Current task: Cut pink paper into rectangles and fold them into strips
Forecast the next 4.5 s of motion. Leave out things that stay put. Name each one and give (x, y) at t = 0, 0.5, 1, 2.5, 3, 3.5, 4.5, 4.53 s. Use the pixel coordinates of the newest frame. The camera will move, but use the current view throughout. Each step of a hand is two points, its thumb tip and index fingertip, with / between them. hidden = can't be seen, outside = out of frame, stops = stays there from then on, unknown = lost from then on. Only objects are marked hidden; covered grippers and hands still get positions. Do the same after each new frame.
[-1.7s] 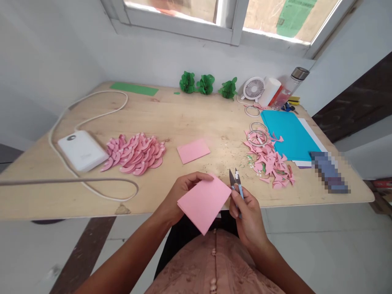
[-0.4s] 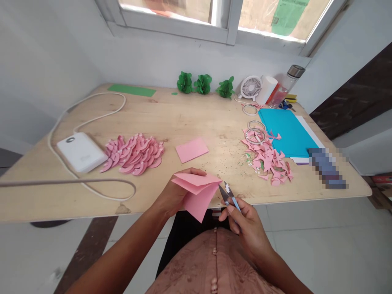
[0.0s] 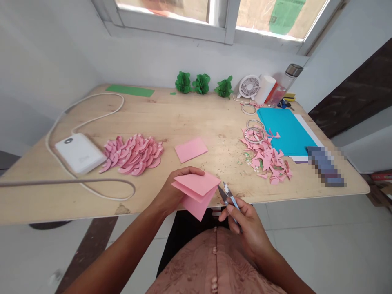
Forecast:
blue-handled thread snips: (228, 198) (228, 198) (227, 201) (224, 208) stops
folded pink paper: (197, 193) (194, 196) (195, 197) (200, 204) (199, 198) (201, 197) (199, 200) (199, 200)
left hand: (202, 178)/(202, 177) (204, 186)/(203, 179) (204, 188)/(205, 184) (181, 206)/(203, 190) (200, 218)/(209, 210) (191, 218)/(204, 213) (188, 224)/(191, 214) (188, 223)/(191, 213)
right hand: (227, 204)/(223, 205) (226, 204)/(223, 206) (226, 207)/(223, 209) (222, 213)/(218, 213) (221, 213)/(219, 213) (221, 216)/(218, 216) (221, 214)/(219, 212) (221, 214)/(219, 212)

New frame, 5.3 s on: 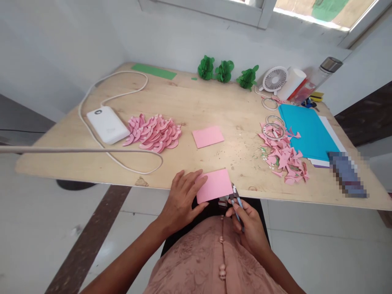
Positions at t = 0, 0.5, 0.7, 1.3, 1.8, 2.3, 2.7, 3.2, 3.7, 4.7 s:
folded pink paper: (213, 186) (213, 185) (213, 185) (214, 183) (218, 181) (218, 181) (219, 181) (219, 182) (219, 189) (219, 192)
left hand: (205, 199)/(208, 178) (205, 203)/(208, 200) (200, 201)/(208, 200) (199, 198)/(207, 196) (226, 206)/(230, 179) (224, 203)/(229, 180) (221, 200)/(228, 181) (220, 197)/(229, 181) (216, 199)/(229, 188) (217, 203)/(231, 193)
right hand: (233, 203)/(229, 202) (233, 204)/(229, 201) (234, 203)/(229, 202) (233, 203)/(229, 204) (233, 202)/(228, 204) (234, 201)/(227, 203) (233, 199)/(229, 205) (234, 197)/(229, 203) (234, 206)/(229, 211) (233, 203)/(231, 216)

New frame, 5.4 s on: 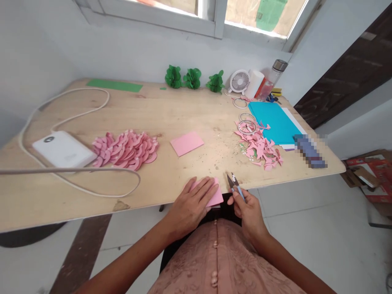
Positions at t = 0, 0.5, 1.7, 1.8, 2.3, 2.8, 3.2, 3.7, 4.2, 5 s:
blue-handled thread snips: (235, 186) (234, 194) (232, 201) (231, 201) (226, 196) (225, 193) stops
left hand: (209, 206)/(218, 189) (208, 204)/(218, 185) (206, 192)/(209, 194) (205, 192)/(209, 193) (204, 193)/(208, 193) (210, 211)/(216, 190) (204, 203)/(216, 191) (205, 203)/(215, 191) (206, 205)/(216, 193) (206, 210)/(218, 197)
right hand: (231, 191)/(229, 197) (233, 198)/(228, 201) (232, 207)/(225, 210) (231, 208)/(225, 210) (225, 200)/(224, 211) (221, 195)/(220, 205) (220, 195)/(219, 207) (220, 195)/(219, 208) (220, 194)/(219, 209) (218, 197)/(218, 211)

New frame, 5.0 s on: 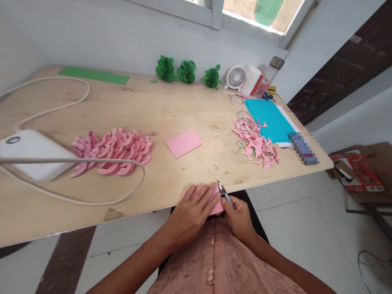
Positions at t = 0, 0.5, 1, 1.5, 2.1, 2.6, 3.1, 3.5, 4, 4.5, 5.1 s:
blue-handled thread snips: (224, 194) (238, 186) (244, 169) (235, 162) (232, 158) (231, 158) (231, 159) (243, 150) (247, 136) (248, 138) (250, 143)
folded pink paper: (208, 200) (210, 200) (202, 155) (206, 150) (204, 142) stops
left hand: (209, 212)/(220, 197) (206, 210)/(220, 196) (197, 162)/(211, 149) (209, 157)/(211, 147) (206, 149)/(209, 137) (207, 151)/(208, 133) (206, 150)/(208, 133) (205, 147)/(206, 131) (204, 145)/(204, 128) stops
right hand: (221, 198)/(221, 211) (238, 190)/(234, 196) (245, 173)/(238, 175) (238, 167)/(234, 161) (237, 164)/(232, 157) (235, 164)/(232, 157) (234, 164)/(232, 157) (245, 153)/(241, 150) (253, 140)/(250, 136) (252, 141)/(250, 136) (239, 148)/(234, 143)

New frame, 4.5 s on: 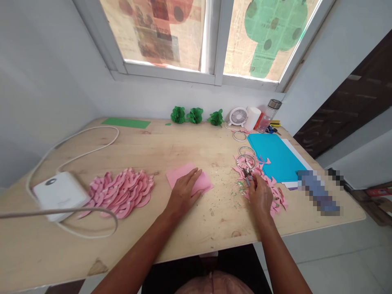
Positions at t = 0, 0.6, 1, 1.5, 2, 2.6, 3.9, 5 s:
folded pink paper: (199, 183) (199, 184) (201, 189) (199, 189) (198, 189) (197, 192) (192, 228) (196, 223)
pink paper rectangle: hidden hidden hidden hidden hidden hidden (194, 209) (199, 181)
left hand: (201, 188)/(202, 172) (200, 188)/(201, 172) (201, 190)/(202, 173) (195, 196)/(196, 181) (195, 196)/(195, 181) (186, 189)/(185, 174) (182, 226)/(188, 217) (185, 184)/(190, 182)
right hand: (253, 181)/(252, 175) (236, 193)/(232, 186) (221, 201)/(216, 194) (207, 195)/(205, 183) (205, 190)/(206, 182) (207, 184)/(208, 188) (207, 228)/(202, 229) (208, 229)/(201, 229)

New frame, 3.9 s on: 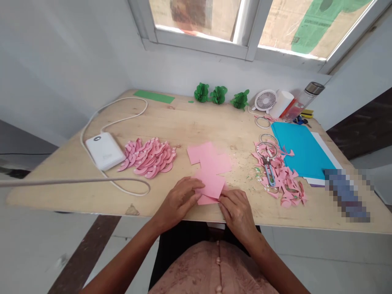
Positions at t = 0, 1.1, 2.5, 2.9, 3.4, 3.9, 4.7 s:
pink paper rectangle: (210, 184) (217, 160) stops
left hand: (199, 194)/(205, 188) (206, 158)/(210, 158) (191, 220)/(198, 209) (204, 227)/(211, 214) (205, 226)/(210, 211) stops

